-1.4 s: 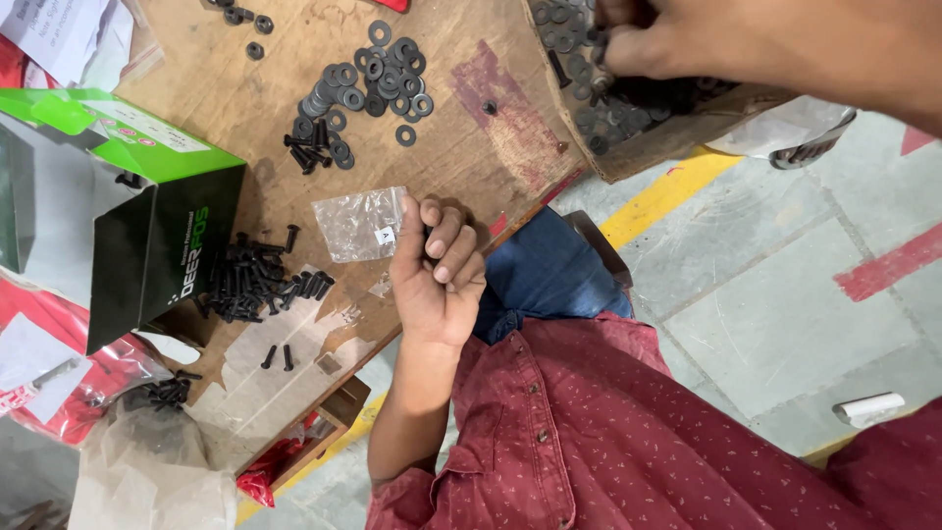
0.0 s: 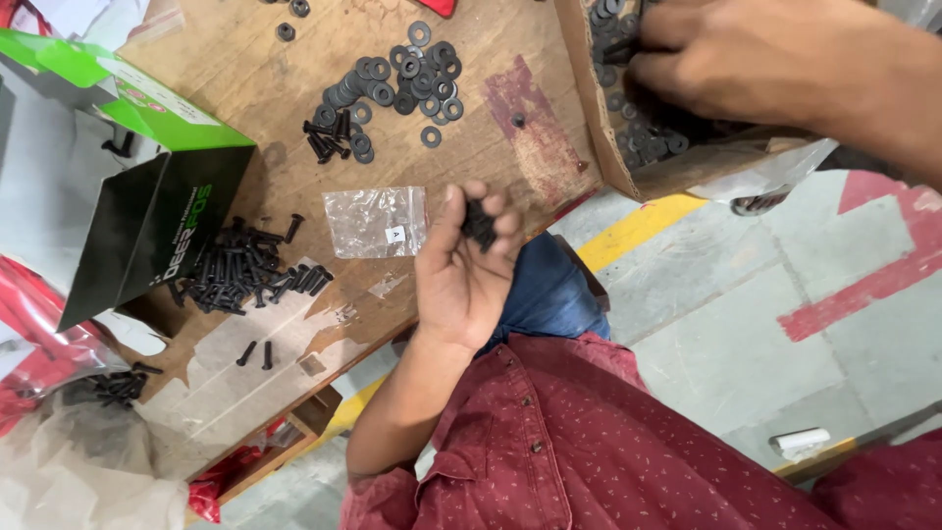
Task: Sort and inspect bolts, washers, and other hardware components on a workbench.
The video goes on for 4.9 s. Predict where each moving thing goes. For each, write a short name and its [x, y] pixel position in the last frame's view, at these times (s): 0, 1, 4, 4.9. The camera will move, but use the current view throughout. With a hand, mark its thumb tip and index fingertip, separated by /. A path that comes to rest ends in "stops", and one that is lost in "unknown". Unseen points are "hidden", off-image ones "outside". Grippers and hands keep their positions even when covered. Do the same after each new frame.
handful of small black screws: [477, 224] [482, 221] [505, 228] [538, 203]
left hand: [444, 193]/[476, 198] [462, 170]/[490, 200] [472, 199]/[513, 187] [488, 177]/[557, 156]
right hand: [678, 90]/[664, 73] [670, 118]/[654, 99] [787, 87]/[759, 78] [650, 188]/[624, 173]

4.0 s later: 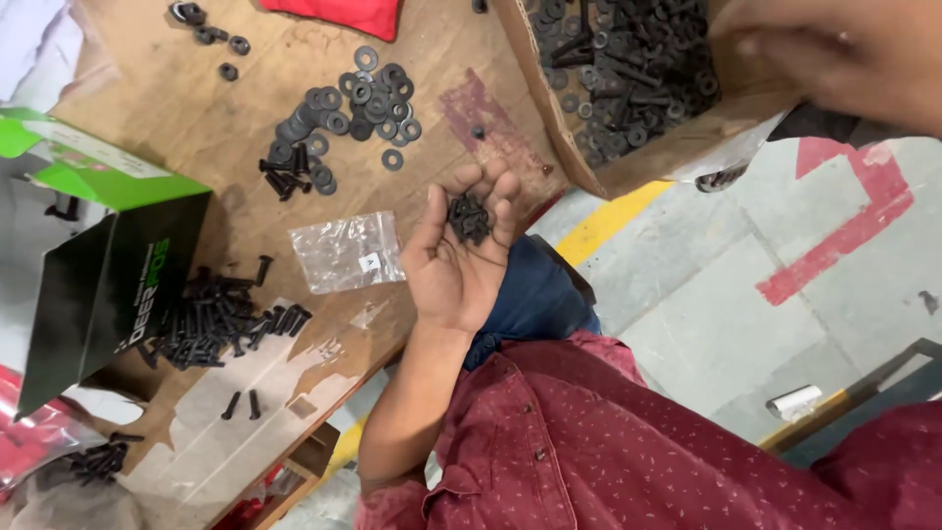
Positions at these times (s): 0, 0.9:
handful of small black screws: [468, 218] [502, 193]
left hand: [429, 191]/[472, 174] [444, 169]/[516, 139]
right hand: [748, 42]/[718, 33] [621, 168]/[591, 154]

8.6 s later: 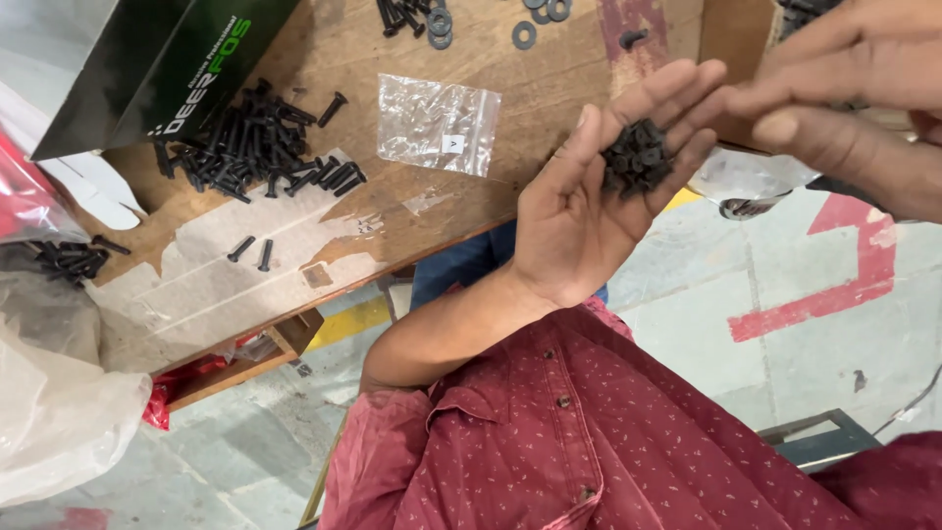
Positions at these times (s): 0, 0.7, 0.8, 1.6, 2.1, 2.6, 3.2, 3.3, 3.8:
handful of small black screws: [636, 158] hidden hidden [581, 168] [584, 167] [609, 162] [603, 165] stops
left hand: [587, 103]/[675, 86] [497, 144]/[538, 188] [485, 139]/[527, 203] [543, 122]/[584, 152] [550, 125]/[591, 154] [576, 125]/[627, 141] [569, 127]/[618, 137] stops
right hand: [784, 116]/[766, 85] [870, 74]/[852, 66] [818, 116]/[797, 99] [779, 158]/[756, 132] [794, 155]/[760, 134] [795, 141]/[777, 118] [766, 157]/[733, 137] [762, 158]/[735, 144] [741, 138]/[713, 112]

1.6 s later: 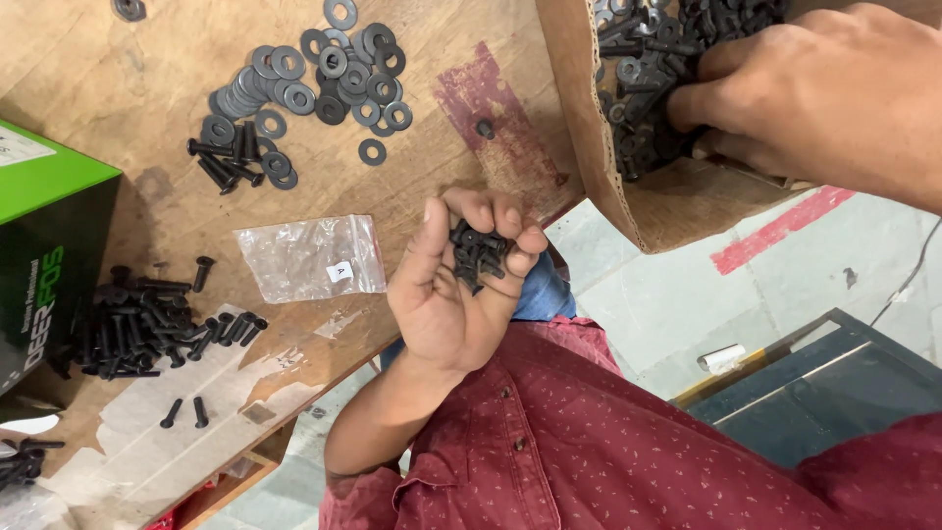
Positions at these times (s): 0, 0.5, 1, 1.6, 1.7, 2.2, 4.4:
handful of small black screws: [478, 252] [482, 250] [506, 244] [503, 242] [503, 245] [498, 243] [531, 263]
left hand: [424, 205]/[475, 236] [433, 206]/[484, 236] [458, 207]/[521, 214] [455, 204]/[511, 207] [454, 204]/[510, 207] [454, 206]/[506, 207] [489, 222]/[552, 200]
right hand: [714, 153]/[685, 122] [732, 146]/[690, 123] [713, 179]/[686, 158] [698, 161]/[659, 138] [696, 157]/[664, 140] [666, 144]/[629, 117] outside

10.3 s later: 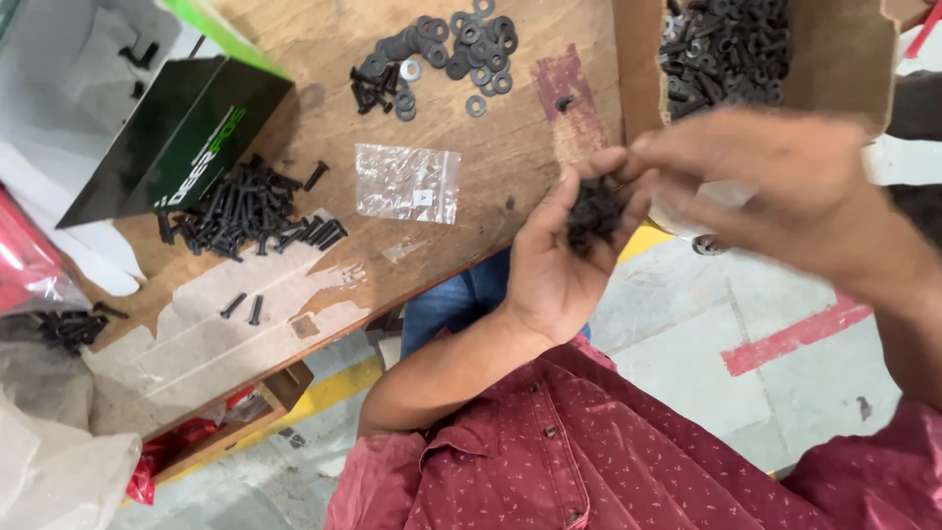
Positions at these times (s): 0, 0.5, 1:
handful of small black screws: [592, 211] [557, 232] [556, 227]
left hand: [571, 169]/[620, 162] [539, 186]/[567, 199] [534, 187]/[563, 195]

